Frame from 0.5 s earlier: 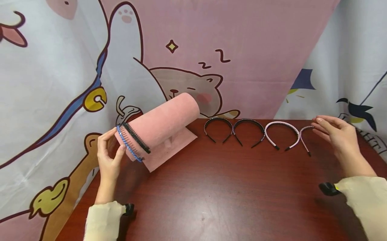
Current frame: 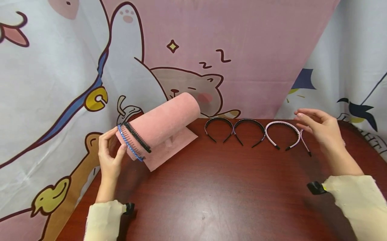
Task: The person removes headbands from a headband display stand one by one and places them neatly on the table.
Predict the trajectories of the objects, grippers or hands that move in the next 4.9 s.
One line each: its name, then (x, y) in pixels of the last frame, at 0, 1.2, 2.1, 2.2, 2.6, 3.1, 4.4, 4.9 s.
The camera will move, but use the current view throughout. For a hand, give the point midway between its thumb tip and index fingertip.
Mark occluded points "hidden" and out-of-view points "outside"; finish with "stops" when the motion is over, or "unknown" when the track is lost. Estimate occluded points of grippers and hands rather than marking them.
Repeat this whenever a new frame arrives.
black toothed headband: (137, 137) (137, 137) (137, 137) (137, 137) (137, 137) (136, 137) (145, 133) (151, 133)
right hand: (304, 113) (252, 112) (184, 130) (178, 132) (155, 140) (141, 143) (153, 141) (160, 141)

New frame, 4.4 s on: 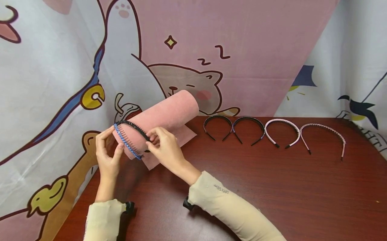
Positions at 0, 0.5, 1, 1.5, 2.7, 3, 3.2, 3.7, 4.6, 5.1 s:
black toothed headband: (142, 132) (149, 132) (159, 130) (167, 129) (180, 126) (182, 125) (185, 123) (200, 118) (213, 122) (216, 127)
right hand: (151, 140) (158, 140) (167, 138) (175, 136) (187, 134) (189, 133) (192, 132) (207, 127) (220, 126) (223, 129)

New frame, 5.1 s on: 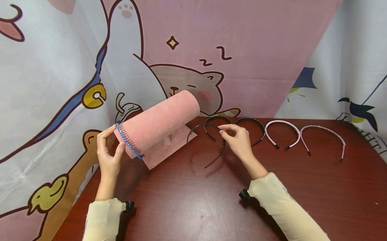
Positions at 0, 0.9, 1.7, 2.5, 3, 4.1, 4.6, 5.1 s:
black toothed headband: (216, 127) (215, 133) (215, 138) (215, 142) stops
right hand: (224, 129) (227, 135) (229, 140) (231, 141) (229, 137) (214, 133) (196, 137) (165, 143)

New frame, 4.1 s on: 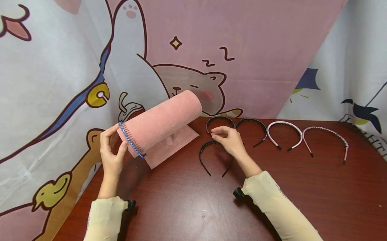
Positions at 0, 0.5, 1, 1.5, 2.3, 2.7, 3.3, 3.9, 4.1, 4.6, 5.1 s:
blue toothed headband: (129, 141) (129, 141) (129, 141) (130, 139) (164, 135) (183, 127) (210, 118) (236, 129) (246, 132) (257, 138) (258, 144)
right hand: (216, 134) (198, 137) (167, 143) (143, 150) (170, 142) (189, 137) (218, 125) (248, 131) (257, 133) (267, 140) (268, 145)

